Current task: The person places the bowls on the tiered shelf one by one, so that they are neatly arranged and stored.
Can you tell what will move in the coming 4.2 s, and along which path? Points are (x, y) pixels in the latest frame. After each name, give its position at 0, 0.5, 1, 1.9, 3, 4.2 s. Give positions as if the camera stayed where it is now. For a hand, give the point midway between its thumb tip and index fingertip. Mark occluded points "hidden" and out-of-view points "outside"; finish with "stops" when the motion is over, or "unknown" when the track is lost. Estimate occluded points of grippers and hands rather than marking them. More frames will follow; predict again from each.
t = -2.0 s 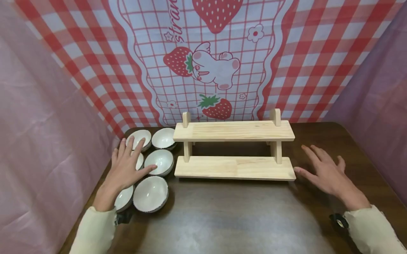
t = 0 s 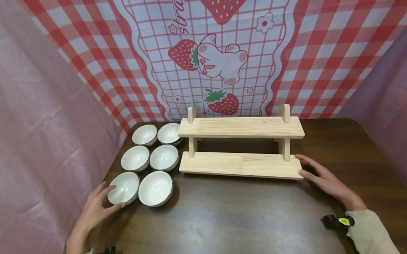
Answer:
white ceramic bowl with dark rim: (124, 189) (124, 189) (124, 188) (124, 189) (122, 187) (139, 170)
left hand: (126, 195) (130, 200) (131, 201) (128, 204) (125, 203) (141, 186)

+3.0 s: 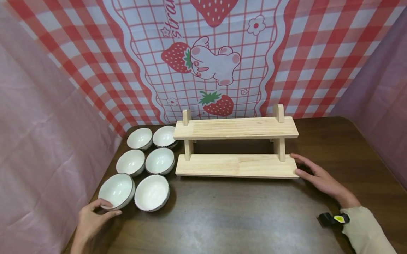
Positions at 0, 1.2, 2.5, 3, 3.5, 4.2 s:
white ceramic bowl with dark rim: (116, 192) (133, 174) (162, 159) (172, 153) (182, 148) (194, 141)
left hand: (121, 208) (136, 190) (163, 176) (170, 170) (179, 166) (191, 157)

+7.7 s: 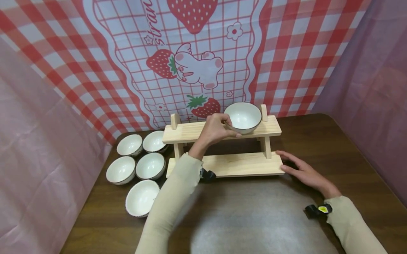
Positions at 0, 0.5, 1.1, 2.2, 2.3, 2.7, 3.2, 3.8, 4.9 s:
white ceramic bowl with dark rim: (243, 118) (249, 117) (254, 117) stops
left hand: (238, 133) (245, 132) (250, 131) (253, 119) (252, 119) (239, 121) (221, 125) (201, 136) (162, 162)

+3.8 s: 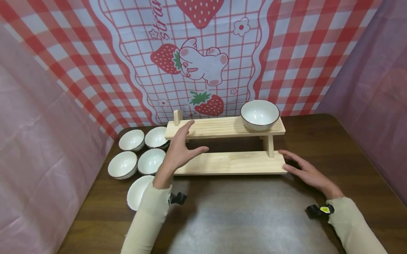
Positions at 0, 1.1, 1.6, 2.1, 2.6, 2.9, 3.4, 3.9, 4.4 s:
left hand: (205, 134) (165, 159) (154, 169) (149, 182) (147, 193) (148, 198) (151, 205) (150, 210) (151, 210)

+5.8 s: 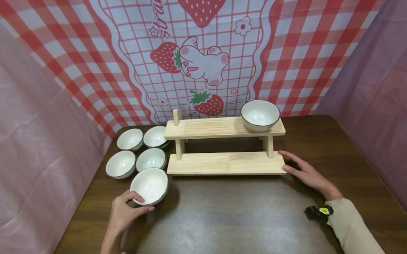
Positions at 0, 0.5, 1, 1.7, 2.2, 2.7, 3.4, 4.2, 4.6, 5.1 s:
white ceramic bowl with speckled rim: (149, 187) (152, 178) (157, 171) (164, 159) (170, 147) (176, 139) (190, 129) (203, 121) (210, 118) (216, 116)
left hand: (153, 204) (155, 196) (159, 188) (166, 176) (173, 164) (179, 156) (192, 145) (204, 137) (211, 133) (217, 131)

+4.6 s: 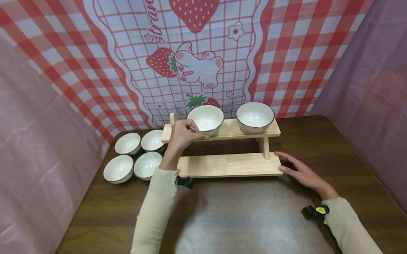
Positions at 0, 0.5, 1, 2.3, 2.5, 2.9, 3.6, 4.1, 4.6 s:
white ceramic bowl with speckled rim: (205, 121) (211, 118) (215, 118) stops
left hand: (206, 136) (212, 133) (216, 132) (216, 124) (215, 124) (211, 125) (195, 129) (181, 135) (164, 143)

